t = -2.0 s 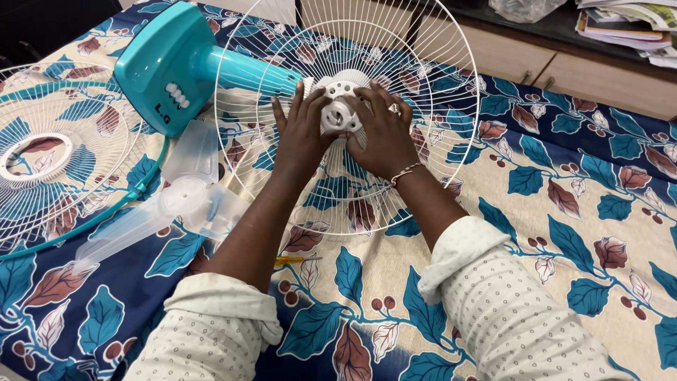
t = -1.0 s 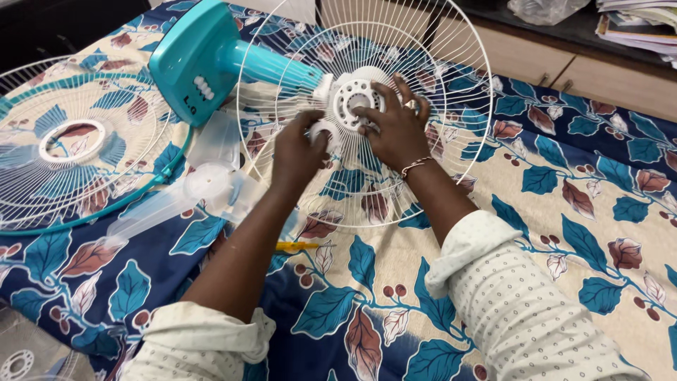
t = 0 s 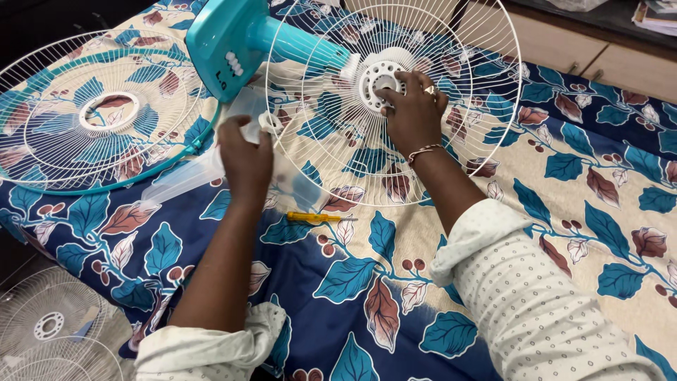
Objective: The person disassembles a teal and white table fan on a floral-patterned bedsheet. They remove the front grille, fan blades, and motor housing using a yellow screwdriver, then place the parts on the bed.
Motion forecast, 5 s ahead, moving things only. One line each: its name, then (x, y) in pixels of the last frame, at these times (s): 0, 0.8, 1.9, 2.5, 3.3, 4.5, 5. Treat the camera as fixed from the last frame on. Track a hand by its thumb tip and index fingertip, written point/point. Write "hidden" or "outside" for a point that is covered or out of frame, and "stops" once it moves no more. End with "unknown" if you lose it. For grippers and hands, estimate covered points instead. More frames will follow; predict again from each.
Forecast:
white rear fan grille: (385, 87) (388, 100) (378, 102) (270, 120) (87, 93) (88, 106) (86, 105)
left hand: (265, 130)/(245, 115) (282, 135)/(275, 131) (261, 129)/(241, 122) (117, 159)/(102, 160) (41, 203)/(26, 205) (101, 155)/(23, 183) (226, 127)/(196, 110)
right hand: (386, 112)/(378, 99) (440, 147)/(452, 119) (521, 162)/(513, 138) (447, 160)/(436, 128) (217, 180)/(210, 143) (211, 167)/(202, 154) (290, 156)/(282, 145)

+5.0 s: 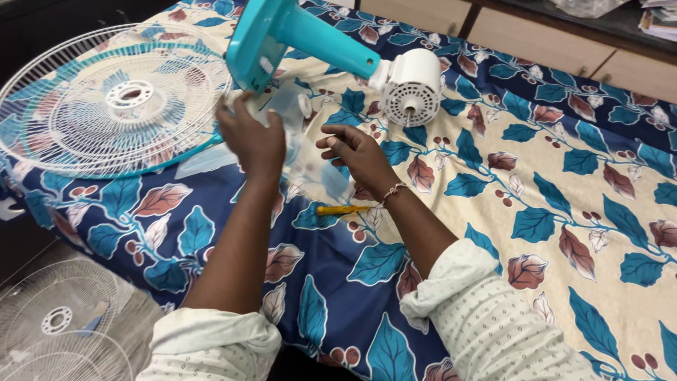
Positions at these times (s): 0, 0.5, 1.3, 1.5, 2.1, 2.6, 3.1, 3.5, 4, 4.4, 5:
teal fan body with white motor: (315, 37) (315, 37) (328, 37) (325, 32) (332, 19) (343, 58) (346, 72) stops
white tilt knob bolt: hidden hidden hidden hidden hidden (387, 91) (387, 106) (383, 108) (384, 104) (385, 107) (384, 111)
left hand: (270, 113)/(245, 95) (368, 115)/(359, 108) (362, 111)/(353, 108) (361, 111)/(352, 107) (371, 119)/(353, 109) (378, 112)/(373, 103) (389, 109)/(380, 104) (384, 106)/(378, 106) (378, 102)/(391, 115) (379, 103)/(394, 115) (382, 107)/(387, 113)
right hand: (331, 139)/(322, 130) (402, 134)/(400, 124) (421, 100)/(415, 91) (423, 62)/(423, 60) outside (490, 50)/(478, 62) (481, 55)/(478, 67) (403, 91)/(405, 68) (408, 93)/(402, 74) (413, 95)/(391, 69) (404, 101)/(389, 77)

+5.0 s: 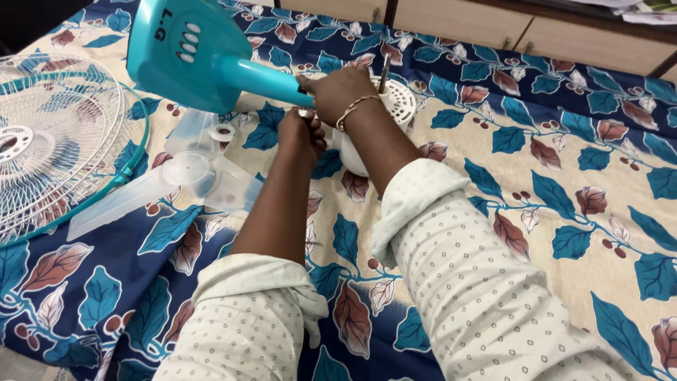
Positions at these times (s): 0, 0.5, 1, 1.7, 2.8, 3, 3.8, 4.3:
left hand: (303, 109)/(309, 115) (310, 112)/(300, 114) (298, 108)/(306, 118) (300, 120)/(289, 119) (297, 116)/(303, 120) (310, 109)/(296, 113) (300, 118)/(299, 118) (299, 119)/(308, 125)
right hand: (318, 102)/(298, 79) (314, 115)/(296, 59) (316, 111)/(296, 46) (290, 76)/(307, 36) (290, 77)/(300, 55) (294, 81)/(299, 66) (296, 79)/(297, 80) (307, 53)/(302, 48)

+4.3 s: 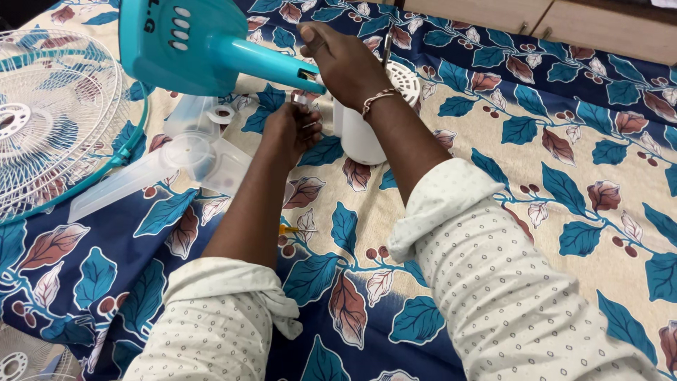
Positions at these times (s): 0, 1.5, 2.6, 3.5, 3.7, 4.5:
white tilt knob bolt: (300, 99) (304, 100) (302, 101) (303, 102) (298, 103) (266, 141)
left hand: (299, 103)/(308, 110) (313, 97)/(297, 96) (291, 94)/(307, 106) (295, 97)/(308, 102) (295, 97)/(307, 107) (263, 132)/(256, 137)
right hand: (306, 32)/(302, 26) (293, 45)/(300, 55) (289, 54)/(295, 41) (287, 52)/(295, 53) stops

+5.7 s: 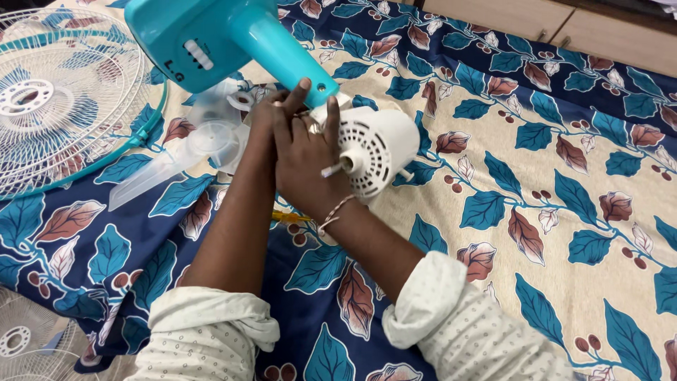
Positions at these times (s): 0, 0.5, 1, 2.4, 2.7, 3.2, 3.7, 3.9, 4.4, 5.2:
teal fan body with white motor: (275, 50) (289, 54) (283, 51) (292, 50) (294, 52) (293, 52) (292, 51) (292, 50) (291, 49) (286, 42)
yellow screwdriver: (289, 217) (289, 217) (289, 217) (365, 55) (358, 60) (346, 60) (339, 69) (343, 64) (341, 50) (327, 50)
left hand: (307, 83)/(306, 99) (322, 92)/(323, 95) (319, 95)/(319, 91) (337, 102)/(326, 86) (338, 103)/(327, 87) (338, 102)/(326, 87) (338, 104)/(329, 89) (336, 103)/(329, 88) (336, 103)/(330, 84) (323, 100)/(326, 91)
right hand: (285, 146)/(282, 102) (294, 180)/(299, 127) (285, 229)/(289, 172) (355, 67)/(371, 24) (347, 69)/(358, 33) (329, 60)/(343, 43) (339, 69)/(328, 54) (332, 61)/(329, 47) (345, 36)/(339, 71) (317, 40)/(317, 37)

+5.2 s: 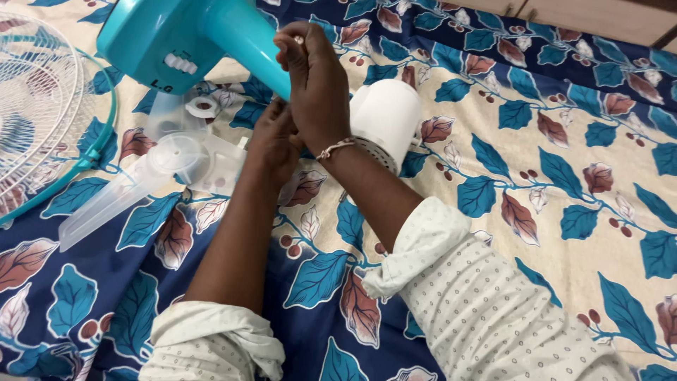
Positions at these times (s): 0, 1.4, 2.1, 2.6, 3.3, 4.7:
yellow screwdriver: (293, 55) (295, 74) (294, 66) (290, 64) (295, 63) (299, 56)
right hand: (281, 45)/(282, 41) (290, 86)/(279, 60) (290, 70)/(268, 41) (286, 70)/(273, 34) (284, 76)/(278, 45) (294, 62)/(281, 23)

